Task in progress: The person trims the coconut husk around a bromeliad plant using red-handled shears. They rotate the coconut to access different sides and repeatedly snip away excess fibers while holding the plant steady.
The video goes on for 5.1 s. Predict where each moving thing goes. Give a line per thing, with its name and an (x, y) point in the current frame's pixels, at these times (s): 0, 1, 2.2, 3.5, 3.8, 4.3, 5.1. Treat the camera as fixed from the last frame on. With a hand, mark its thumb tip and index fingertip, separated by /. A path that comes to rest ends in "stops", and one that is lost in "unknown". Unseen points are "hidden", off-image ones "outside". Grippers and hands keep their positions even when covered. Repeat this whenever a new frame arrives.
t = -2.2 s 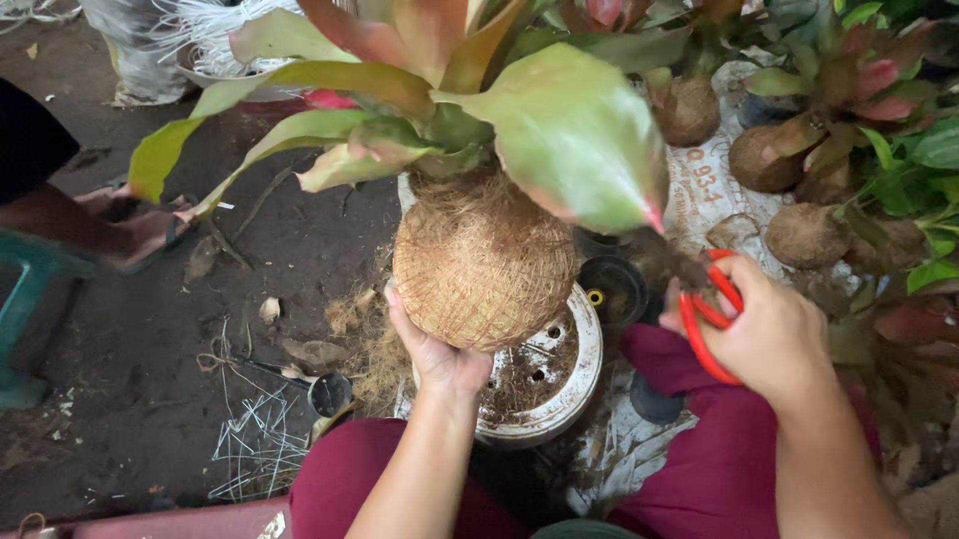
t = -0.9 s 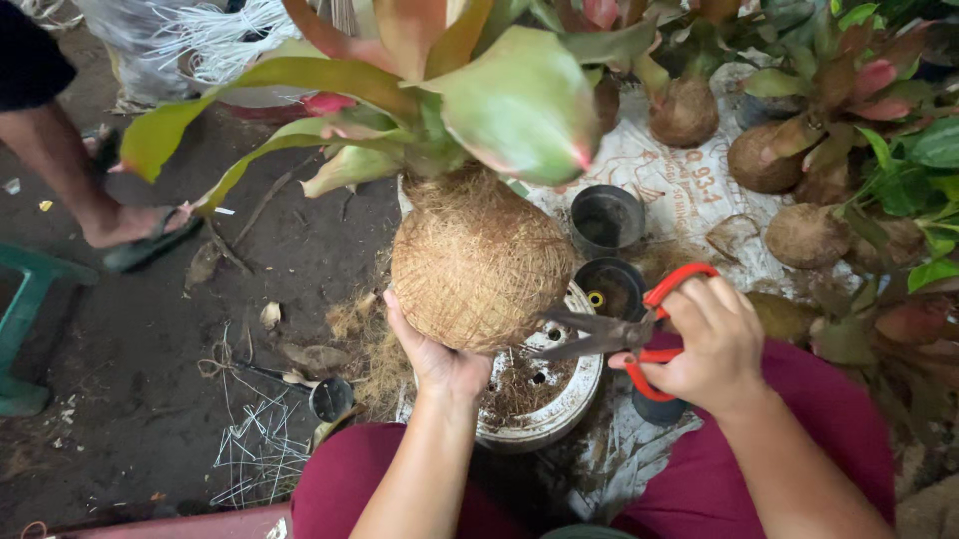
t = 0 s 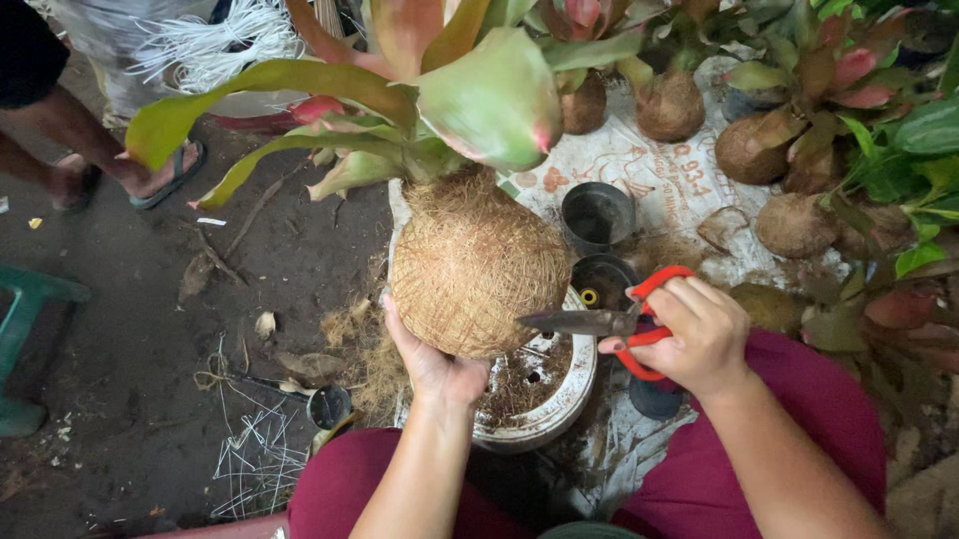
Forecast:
bromeliad in coconut husk ball: (479, 269) (479, 273) (488, 287) stops
red-handled shears: (622, 323) (609, 314) (631, 292) (625, 302) (643, 296) (609, 314) (565, 302)
left hand: (380, 300)/(439, 269) (383, 297)/(443, 268) (397, 294)/(460, 265) (409, 296)/(471, 268) (408, 296)/(469, 268) (407, 297)/(466, 265) (415, 320)/(454, 284)
right hand: (595, 341)/(645, 302) (591, 344)/(633, 294) (607, 329)/(655, 276) (604, 340)/(647, 286) (619, 336)/(667, 278) (600, 353)/(642, 302) (564, 339)/(595, 287)

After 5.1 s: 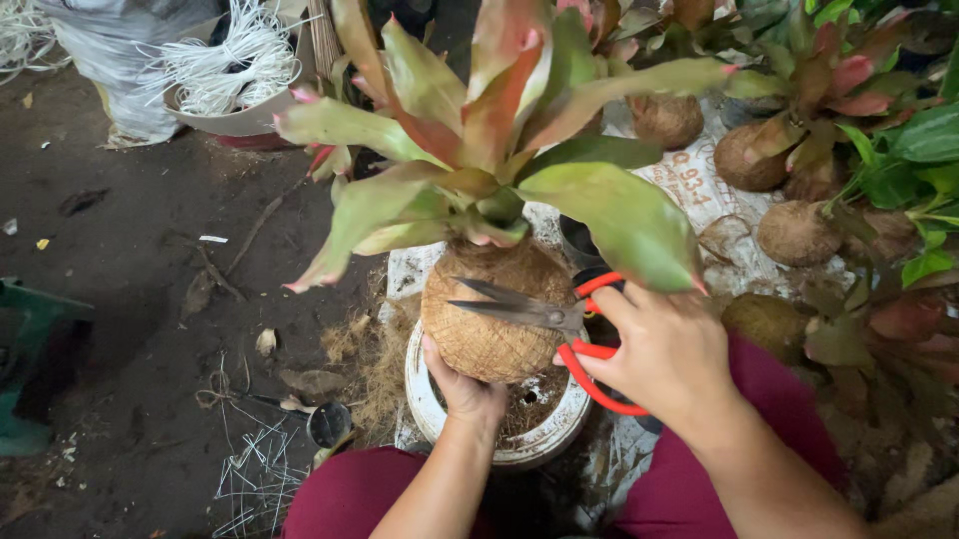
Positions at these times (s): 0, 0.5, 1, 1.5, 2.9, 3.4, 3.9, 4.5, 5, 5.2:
red-handled shears: (569, 319) (599, 320) (583, 330) (628, 306) (631, 321) (633, 321) (644, 312) (645, 312) (620, 317) (633, 322)
left hand: (421, 337)/(459, 300) (419, 330)/(460, 294) (417, 327)/(462, 294) (408, 318)/(463, 287) (422, 313)/(483, 289) (427, 311)/(487, 290) (427, 314)/(486, 294) (428, 310)/(491, 291) (418, 318)/(488, 302) (421, 314)/(490, 295)
right hand: (570, 355)/(599, 303) (599, 365)/(621, 286) (593, 359)/(611, 310) (615, 347)/(651, 278) (616, 361)/(650, 315) (616, 363)/(651, 305) (626, 351)/(659, 296) (626, 354)/(662, 304) (606, 359)/(650, 314) (611, 360)/(658, 318)

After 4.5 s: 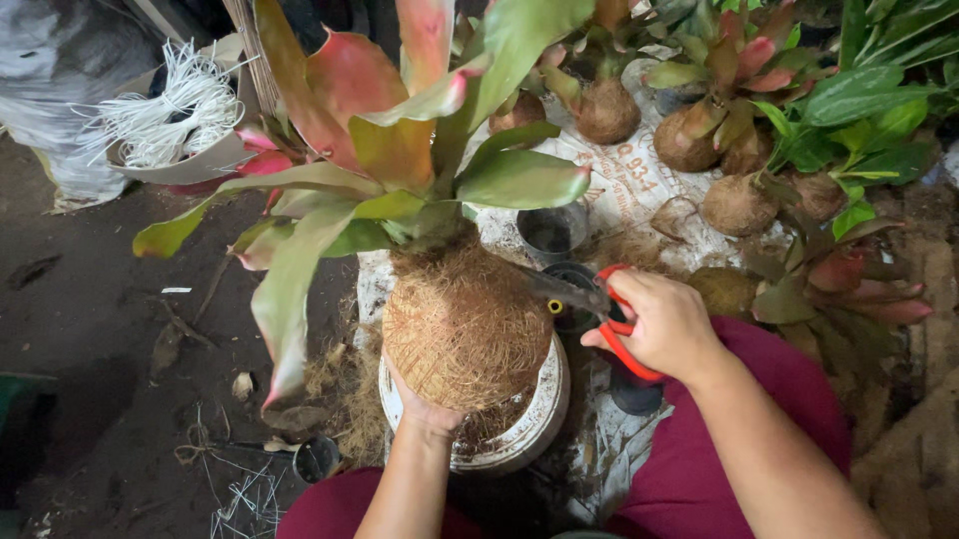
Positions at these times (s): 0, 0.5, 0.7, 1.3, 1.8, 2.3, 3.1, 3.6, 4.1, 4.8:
bromeliad in coconut husk ball: (466, 325) (464, 326) (464, 324) (459, 321) (455, 313) (450, 304) (455, 305) (513, 311) (501, 328) (489, 322)
red-handled shears: (596, 302) (573, 310) (584, 313) (577, 322) (564, 313) (539, 316) (556, 308) (603, 292) (574, 280) (566, 292)
left hand: (390, 328)/(451, 302) (382, 338)/(451, 313) (384, 333)/(452, 306) (384, 332)/(440, 297) (366, 333)/(427, 293) (368, 345)/(413, 301) (379, 348)/(408, 303) (404, 337)/(431, 307) (406, 341)/(463, 319) (440, 335)/(436, 305)
right hand: (584, 345)/(611, 292) (564, 353)/(600, 304) (569, 353)/(607, 307) (567, 362)/(604, 314) (550, 353)/(592, 307) (536, 356)/(557, 285) (554, 288)/(529, 289) (579, 264)/(541, 263) (553, 263)/(523, 278) (557, 274)/(550, 292)

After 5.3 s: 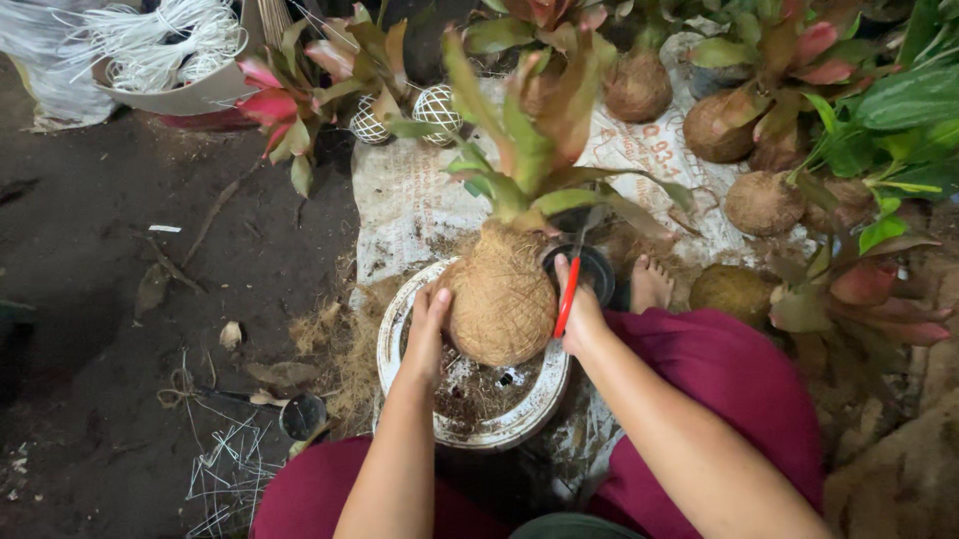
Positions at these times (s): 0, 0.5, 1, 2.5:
red-handled shears: (571, 277) (615, 307) (598, 343) (569, 301)
left hand: (445, 286)/(442, 275) (461, 287)/(450, 261) (458, 277)/(450, 260) (450, 263)/(447, 260)
right hand: (560, 259)/(544, 268) (597, 305)/(596, 330) (599, 373)/(617, 316) (581, 318)/(588, 275)

